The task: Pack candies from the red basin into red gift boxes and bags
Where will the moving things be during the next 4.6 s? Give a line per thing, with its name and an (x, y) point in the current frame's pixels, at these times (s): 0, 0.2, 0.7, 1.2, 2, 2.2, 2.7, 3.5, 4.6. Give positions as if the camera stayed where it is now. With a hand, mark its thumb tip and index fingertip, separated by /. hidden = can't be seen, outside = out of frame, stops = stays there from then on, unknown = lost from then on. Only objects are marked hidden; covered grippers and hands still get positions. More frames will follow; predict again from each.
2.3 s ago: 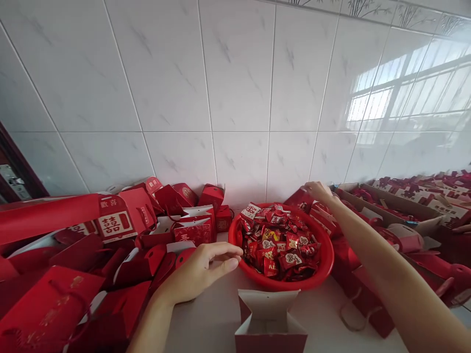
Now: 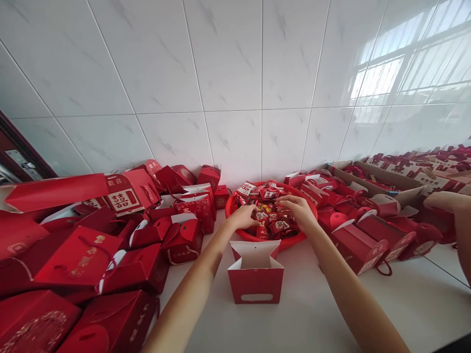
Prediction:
white double-happiness snack packet: (247, 189) (247, 189) (247, 189) (248, 188) (278, 193) stops
left hand: (258, 224)/(260, 215) (258, 225)/(260, 215) (255, 213)/(259, 203) (250, 185)/(245, 181) (255, 192)/(257, 193) (244, 192)/(246, 190) (251, 199)/(251, 202) (248, 203)/(252, 202) (247, 197)/(247, 196)
right hand: (278, 201)/(276, 202) (276, 198)/(276, 199) (271, 204)/(270, 202) (272, 205)/(268, 202) (280, 188)/(279, 191) (284, 187)/(286, 192) (283, 187)/(285, 191) (277, 193)/(279, 192) (279, 193)/(280, 192)

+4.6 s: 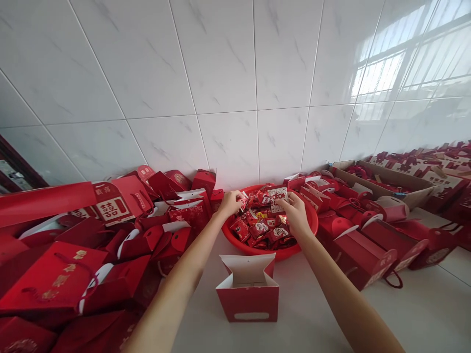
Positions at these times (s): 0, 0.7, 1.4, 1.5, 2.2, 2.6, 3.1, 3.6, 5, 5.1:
white double-happiness snack packet: (278, 199) (277, 198) (275, 199) (275, 199) (275, 200) (274, 200) (275, 199) (279, 198) (290, 193) (290, 193)
shiny orange candy packet: hidden hidden hidden hidden (235, 199) (244, 212) hidden hidden hidden hidden
left hand: (244, 202)/(244, 201) (240, 203)/(245, 199) (231, 214)/(237, 210) (230, 215)/(238, 209) (223, 196)/(230, 193) (242, 213)/(250, 211) (255, 225)/(260, 212) (253, 216)/(254, 206) (271, 228)/(270, 227) (270, 223)/(271, 223)
right hand: (276, 199)/(277, 197) (276, 197)/(276, 197) (274, 198)/(273, 196) (274, 199)/(273, 197) (274, 199)/(273, 197) (274, 198)/(274, 196) (275, 199)/(275, 198) (278, 197)/(278, 195) (289, 193)/(292, 195) (290, 193)/(292, 195)

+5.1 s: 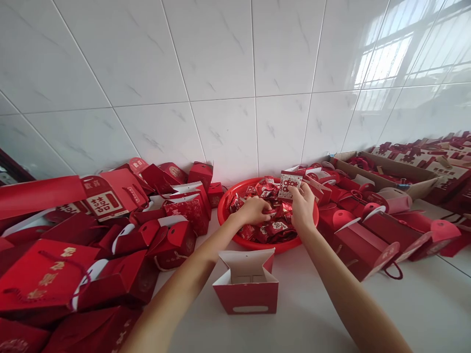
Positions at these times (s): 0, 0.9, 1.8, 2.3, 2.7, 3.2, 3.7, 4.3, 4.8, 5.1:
white double-happiness snack packet: (290, 185) (273, 192) (269, 190) (274, 188) (276, 187) stops
small white and red candy: hidden hidden (260, 195) (265, 193) (267, 193) (267, 191) (270, 189) (270, 190) stops
small red wrapped candy: hidden hidden hidden hidden hidden (257, 213) (239, 189) (243, 200) hidden hidden
right hand: (290, 186)/(292, 188) (270, 192)/(272, 188) (261, 197)/(266, 191) (266, 192)/(272, 189) (267, 191)/(274, 189) (269, 191)/(274, 186) (272, 189)/(277, 186) (271, 190)/(276, 186) stops

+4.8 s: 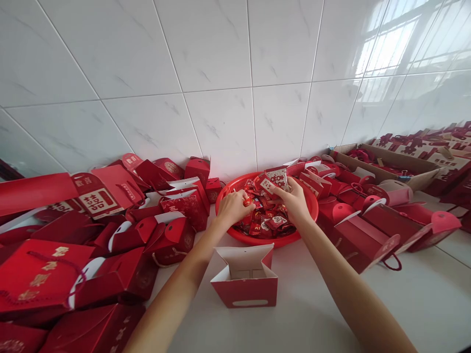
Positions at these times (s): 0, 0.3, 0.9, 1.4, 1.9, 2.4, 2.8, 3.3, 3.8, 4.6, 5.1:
white double-happiness snack packet: (277, 179) (276, 179) (279, 183) (275, 187) (282, 183) (284, 184) (283, 183) (282, 183) (285, 181) (296, 184) (269, 229)
small orange-red candy: hidden (252, 199) (258, 195) (259, 195) (267, 188) (269, 186) (268, 186) (267, 186) (263, 186) (266, 206) (246, 247)
dark red candy with white label: hidden hidden hidden hidden hidden hidden hidden (262, 217) (247, 190) (251, 211) (238, 255)
left hand: (251, 204)/(248, 201) (260, 200)/(248, 201) (259, 197)/(259, 194) (256, 198)/(254, 190) (249, 225)/(251, 215) (246, 199)/(246, 187) (246, 214)/(262, 216) (263, 225)/(269, 218) (250, 191)/(249, 186) (225, 235)/(225, 243) (224, 273)/(245, 246)
right hand: (269, 185)/(274, 181) (267, 186)/(275, 182) (263, 189)/(266, 186) (258, 201)/(259, 189) (262, 192)/(266, 189) (265, 190)/(270, 188) (263, 191)/(269, 189) (262, 192)/(267, 188) (264, 191)/(268, 188) (270, 210)/(273, 202) (252, 253)/(240, 231)

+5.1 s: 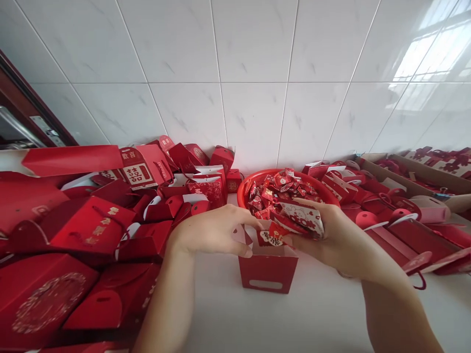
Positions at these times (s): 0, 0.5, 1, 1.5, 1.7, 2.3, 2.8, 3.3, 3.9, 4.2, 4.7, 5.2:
red gift bag with window: (267, 261) (267, 261) (268, 259) (269, 259) (269, 258) (268, 258) (269, 258) (268, 261) (268, 261) (268, 261) (269, 259) (266, 250)
white double-happiness snack packet: (302, 219) (283, 227) (286, 224) (287, 219) (287, 219) (289, 218) (291, 211) (268, 226) (271, 245) (268, 244) (265, 278) (257, 270)
small orange-red candy: (277, 231) (264, 237) (267, 235) (269, 233) (272, 243) hidden hidden hidden hidden hidden hidden hidden
dark red candy with white label: (269, 237) (265, 248) hidden hidden hidden hidden hidden hidden hidden hidden hidden hidden
left hand: (250, 252)/(269, 233) (254, 252)/(272, 238) (252, 250)/(270, 235) (253, 250)/(269, 230) (253, 251)/(269, 227) (253, 252)/(271, 225) (253, 254)/(265, 229) (254, 255)/(261, 226) (254, 255)/(267, 228) (254, 255)/(267, 228) (256, 250)/(267, 227) (260, 218)/(260, 213)
right hand: (282, 237)/(272, 217) (268, 241)/(261, 225) (272, 239)/(265, 224) (271, 237)/(265, 221) (270, 237)/(263, 225) (275, 232)/(271, 233) (285, 218)/(285, 210) (277, 228)/(279, 233) (287, 245)/(280, 256) (279, 240)/(268, 244) (278, 234)/(270, 242) (275, 213)/(275, 198)

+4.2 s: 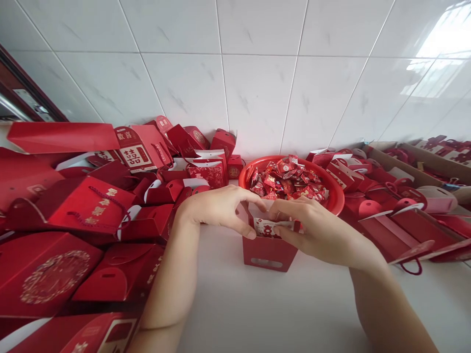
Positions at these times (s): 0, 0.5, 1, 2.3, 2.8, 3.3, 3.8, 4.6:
red gift bag with window: (269, 245) (270, 243) (267, 235) (278, 171) (290, 161) (262, 191) (265, 202) (267, 215)
white double-happiness snack packet: (270, 228) (266, 261) (259, 253) (273, 192) (283, 182) (262, 213) (263, 226) (264, 236)
left hand: (256, 239)/(269, 213) (258, 234)/(269, 213) (262, 203)/(262, 198) (253, 155)/(247, 132) (265, 166)/(258, 145) (249, 157)/(245, 139) (257, 163)/(253, 152) (263, 175)/(262, 170)
right hand: (282, 225)/(271, 228) (281, 219)/(272, 227) (278, 198)/(278, 184) (297, 164)/(293, 162) (310, 158)/(305, 155) (283, 180)/(279, 170) (296, 172)/(292, 149) (288, 179)/(285, 173)

